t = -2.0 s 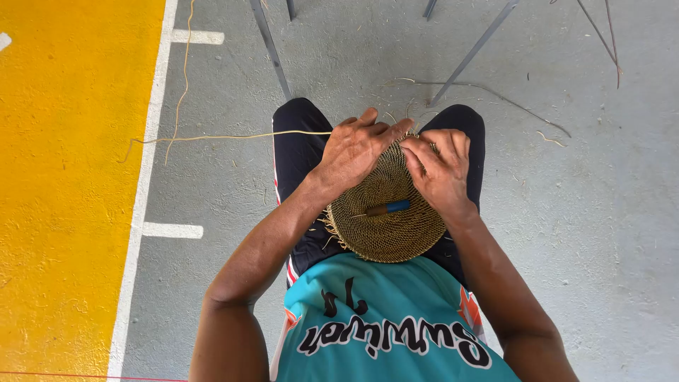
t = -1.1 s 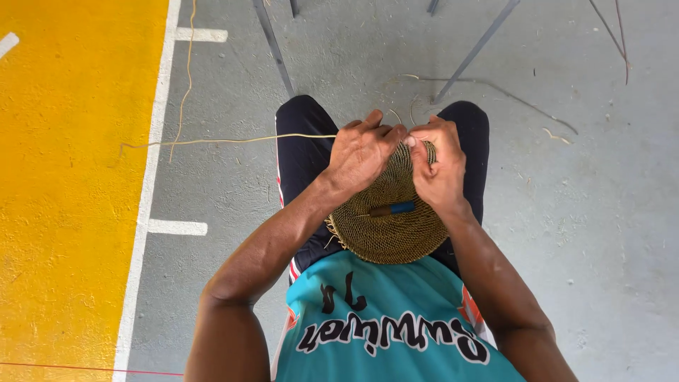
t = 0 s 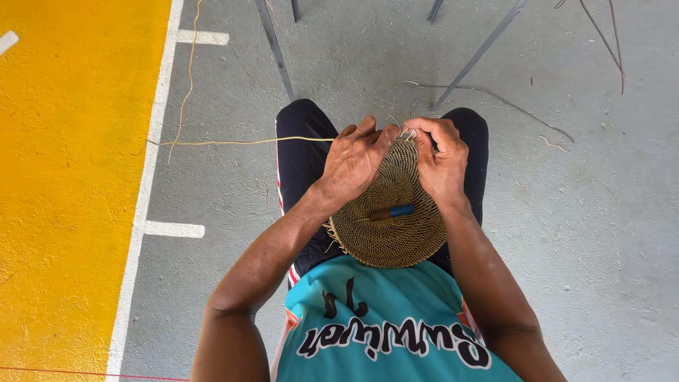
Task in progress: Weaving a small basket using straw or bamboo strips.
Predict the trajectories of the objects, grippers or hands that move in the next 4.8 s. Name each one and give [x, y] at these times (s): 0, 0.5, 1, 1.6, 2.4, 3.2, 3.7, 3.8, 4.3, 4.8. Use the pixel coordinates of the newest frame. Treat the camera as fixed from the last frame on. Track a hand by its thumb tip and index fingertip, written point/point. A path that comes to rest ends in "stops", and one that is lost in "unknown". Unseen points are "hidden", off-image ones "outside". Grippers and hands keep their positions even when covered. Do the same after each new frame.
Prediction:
long thin straw core strand: [239, 143] [226, 148] [238, 144] [229, 155] [233, 160] [232, 153] [216, 156] [213, 157] [237, 155] [238, 162]
left hand: [382, 144]/[392, 127] [388, 151]/[403, 133] [383, 143]/[391, 125] [387, 145]/[387, 136] [395, 146]/[384, 134] [378, 142]/[385, 126] [380, 148]/[393, 123] [382, 149]/[392, 131] [380, 149]/[390, 123] [378, 143]/[375, 140]
right hand: [410, 131]/[410, 123] [409, 142]/[398, 134] [385, 172]/[388, 173] [400, 145]/[403, 144] [396, 139]/[394, 124] [395, 142]/[393, 131] [397, 136]/[391, 134] [393, 140]/[399, 117] [390, 158]/[391, 152] [388, 157]/[392, 151]

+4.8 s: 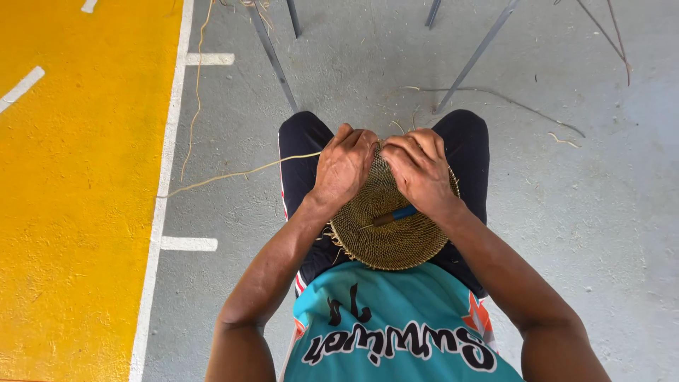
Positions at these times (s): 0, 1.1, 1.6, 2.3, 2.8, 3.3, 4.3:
blue-handled awl: [394, 215] [394, 215] [394, 215] [394, 215] [387, 196] [387, 195] [369, 170]
long thin straw core strand: [239, 174] [210, 167] [161, 187] [163, 169] [209, 170] [235, 160] [229, 176]
right hand: [383, 158]/[386, 152] [383, 154]/[392, 144] [390, 142]/[391, 137] [410, 149]/[413, 144] [390, 211]/[391, 197] [383, 177]/[386, 163] [406, 169]/[404, 158]

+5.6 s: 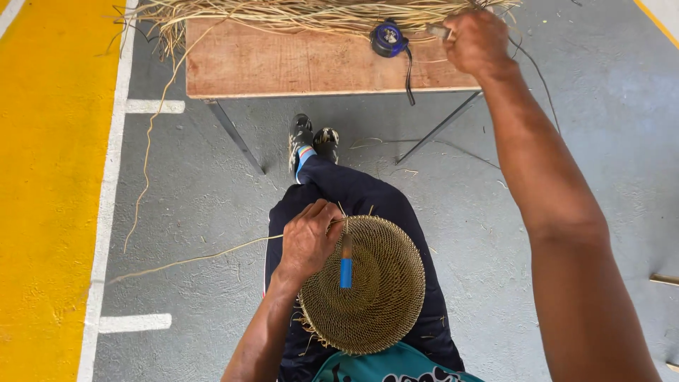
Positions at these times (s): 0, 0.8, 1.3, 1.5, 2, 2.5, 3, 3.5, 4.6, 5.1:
round woven straw basket: [361, 283] [365, 281] [361, 274] [358, 270] [353, 260] [352, 262] [350, 267] [354, 270] [353, 280] [355, 273]
small wooden-handled knife: [443, 33] [474, 16] hidden hidden hidden [501, 255] [383, 216] [396, 232] [357, 218] [359, 214]
flat pale weaving strip: hidden hidden hidden hidden [339, 150] [337, 212] [325, 171] [303, 189] [339, 228] [336, 210]
long thin straw core strand: [191, 260] [179, 275] [175, 262] [174, 258] [180, 245] [180, 240] [189, 244] [185, 248] [186, 283] [189, 266]
left hand: [341, 222]/[336, 220] [338, 221]/[331, 220] [335, 219]/[331, 206] [331, 218]/[331, 205] [340, 211]/[334, 191] [334, 204]/[333, 207] [339, 225]/[332, 205] [338, 226]/[339, 209] [329, 233]/[335, 239] [327, 221]/[327, 220]
right hand: [443, 43]/[447, 32] [476, 26]/[473, 29] unknown

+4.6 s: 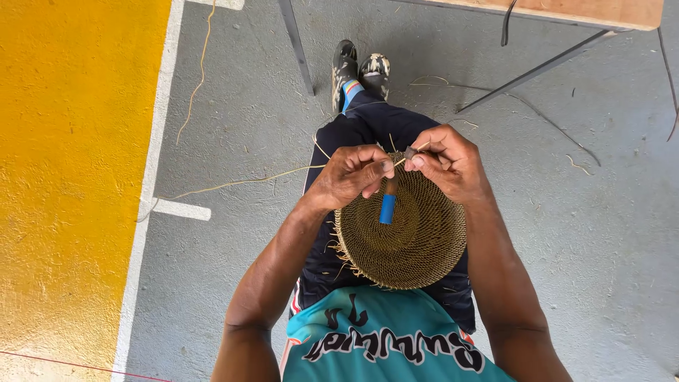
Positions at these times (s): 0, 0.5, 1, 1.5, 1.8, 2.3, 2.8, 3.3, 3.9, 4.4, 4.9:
small wooden-handled knife: [418, 157] [421, 153] [412, 149] [417, 150] [422, 152] [421, 180] [423, 185] [420, 159] [416, 162] [453, 158] [426, 207]
flat pale weaving strip: [397, 163] [398, 143] [396, 156] [398, 156] [401, 155] [399, 162] [405, 161] [399, 160] [396, 167] [396, 171] [402, 170]
long thin straw core strand: [231, 184] [234, 166] [239, 154] [240, 155] [241, 155] [244, 156] [242, 161] [239, 165] [235, 169] [233, 170] [240, 170]
left hand: [388, 166]/[391, 174] [386, 153]/[385, 152] [392, 163]/[390, 154] [392, 165]/[390, 157] [392, 163]/[391, 156] [395, 167]/[390, 162] [393, 172]/[392, 164] [389, 168]/[387, 175] [383, 173]/[385, 180] [385, 177]/[386, 184] [394, 177]/[392, 173]
right hand: [416, 159]/[418, 147] [421, 152]/[416, 142] [414, 152]/[414, 143] [418, 152]/[415, 144] [425, 153]/[421, 143] [414, 164]/[408, 152] [411, 165]/[406, 164] [423, 159]/[423, 135] [417, 167]/[414, 154] [451, 167]/[444, 153] [408, 175]/[401, 172]

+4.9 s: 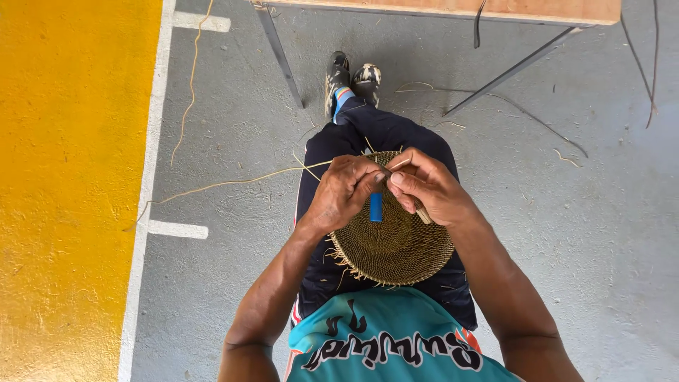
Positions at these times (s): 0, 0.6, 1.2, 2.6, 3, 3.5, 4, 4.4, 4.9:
round woven straw basket: [393, 219] [389, 210] [388, 201] [396, 210] stops
small wooden-handled knife: [416, 205] [392, 215] stops
flat pale weaving strip: [390, 171] [380, 151] [440, 20] [331, 159] [388, 70] [406, 69] [376, 70] [347, 152] [442, 76]
long thin straw core strand: [231, 181] [217, 176] [207, 175] [238, 156] [243, 139] [253, 149] [245, 145] [243, 142] [248, 135]
left hand: [382, 178]/[381, 175] [366, 160]/[364, 156] [362, 149]/[351, 135] [390, 154]/[391, 145] [396, 162]/[396, 151] [402, 166]/[401, 153] [397, 154]/[399, 145] [395, 155]/[408, 142] [400, 158]/[406, 146]
right hand: [396, 175]/[390, 172] [395, 191]/[392, 172] [462, 89]/[453, 92] [418, 158]/[419, 151] [426, 137]/[425, 133] [421, 141]/[423, 136] [413, 143]/[415, 142] [417, 140]/[413, 139] [417, 147]/[413, 146]

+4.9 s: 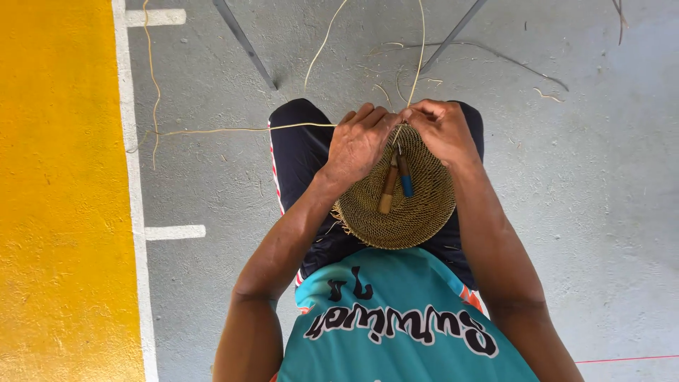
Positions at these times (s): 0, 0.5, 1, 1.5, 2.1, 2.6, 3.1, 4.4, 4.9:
flat pale weaving strip: [421, 37] [405, 107] [401, 207] [402, 174] [406, 180] [402, 168] [479, 131] [401, 53] [375, 52]
left hand: [390, 130]/[395, 116] [384, 130]/[393, 120] [388, 133]/[393, 126] [384, 135]/[390, 124] [384, 136]/[389, 123] [385, 129]/[382, 123] [384, 127]/[380, 122] [379, 123]/[379, 120] [387, 121]/[395, 110]
right hand: [407, 116]/[403, 116] [404, 155]/[402, 159] [476, 141]/[472, 131] [407, 117]/[409, 108] [403, 116]/[408, 111] [411, 132]/[413, 117] [390, 178]/[395, 148] [394, 140]/[395, 135] [406, 108]/[411, 93]

